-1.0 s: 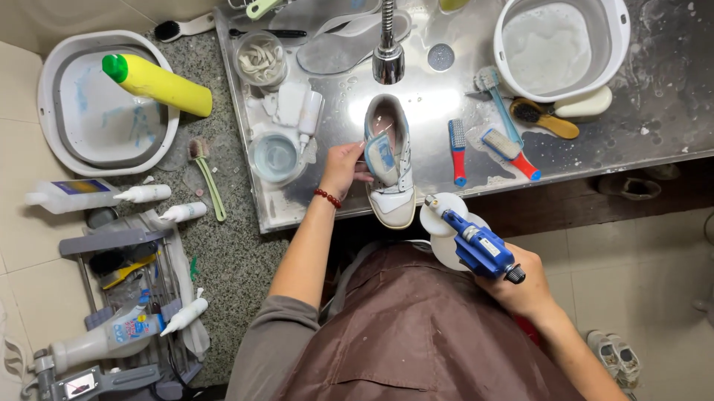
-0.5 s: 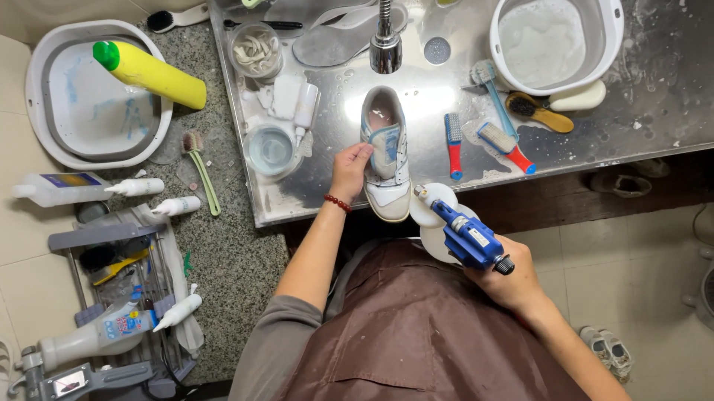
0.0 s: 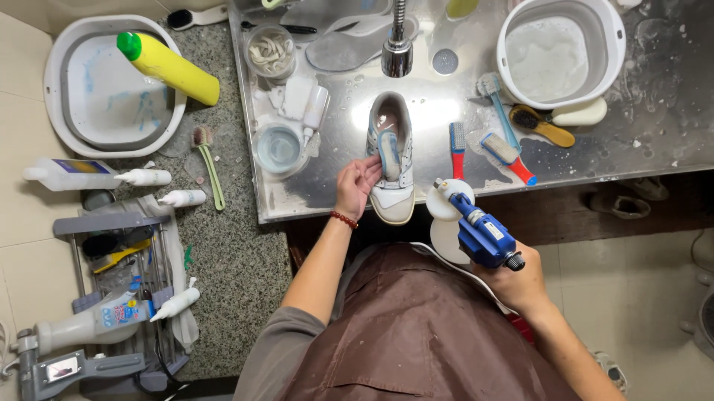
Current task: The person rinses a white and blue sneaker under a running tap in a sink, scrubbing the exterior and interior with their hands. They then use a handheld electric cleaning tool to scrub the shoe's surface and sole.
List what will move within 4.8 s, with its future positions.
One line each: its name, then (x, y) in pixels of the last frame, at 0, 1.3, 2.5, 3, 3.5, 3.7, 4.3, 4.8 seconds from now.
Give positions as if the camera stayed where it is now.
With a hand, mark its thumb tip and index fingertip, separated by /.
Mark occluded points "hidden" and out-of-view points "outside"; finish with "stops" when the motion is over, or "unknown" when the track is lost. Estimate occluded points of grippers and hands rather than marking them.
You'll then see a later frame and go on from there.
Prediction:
blue and white electric cleaning spray gun: (477, 232) (488, 222) (490, 222) (488, 221) (481, 228) stops
left hand: (359, 169)/(363, 172) (392, 154)/(391, 147) (396, 166)/(392, 149) (393, 167)/(385, 145) (395, 164)/(373, 155) (393, 163)/(370, 159) stops
right hand: (471, 264)/(477, 247) (483, 255)/(488, 238) (491, 254)/(492, 236) (488, 254)/(495, 238) (493, 266)/(497, 244) stops

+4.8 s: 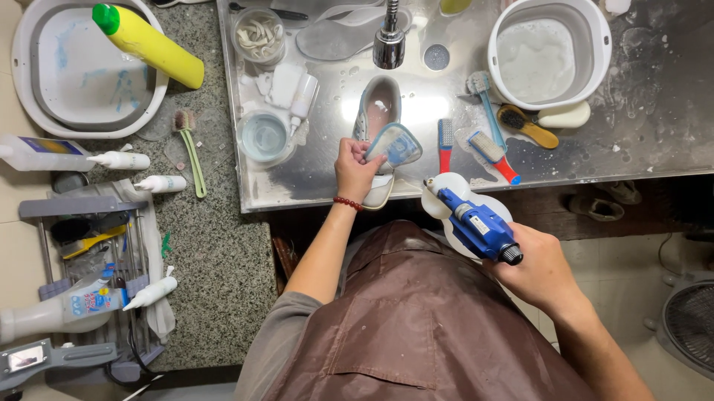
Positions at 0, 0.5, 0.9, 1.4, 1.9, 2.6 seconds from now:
right hand: (488, 262)/(490, 236) (487, 261)/(489, 234) (489, 257)/(488, 231) (493, 251)/(488, 227) (494, 249)/(493, 225) (498, 255)/(490, 230)

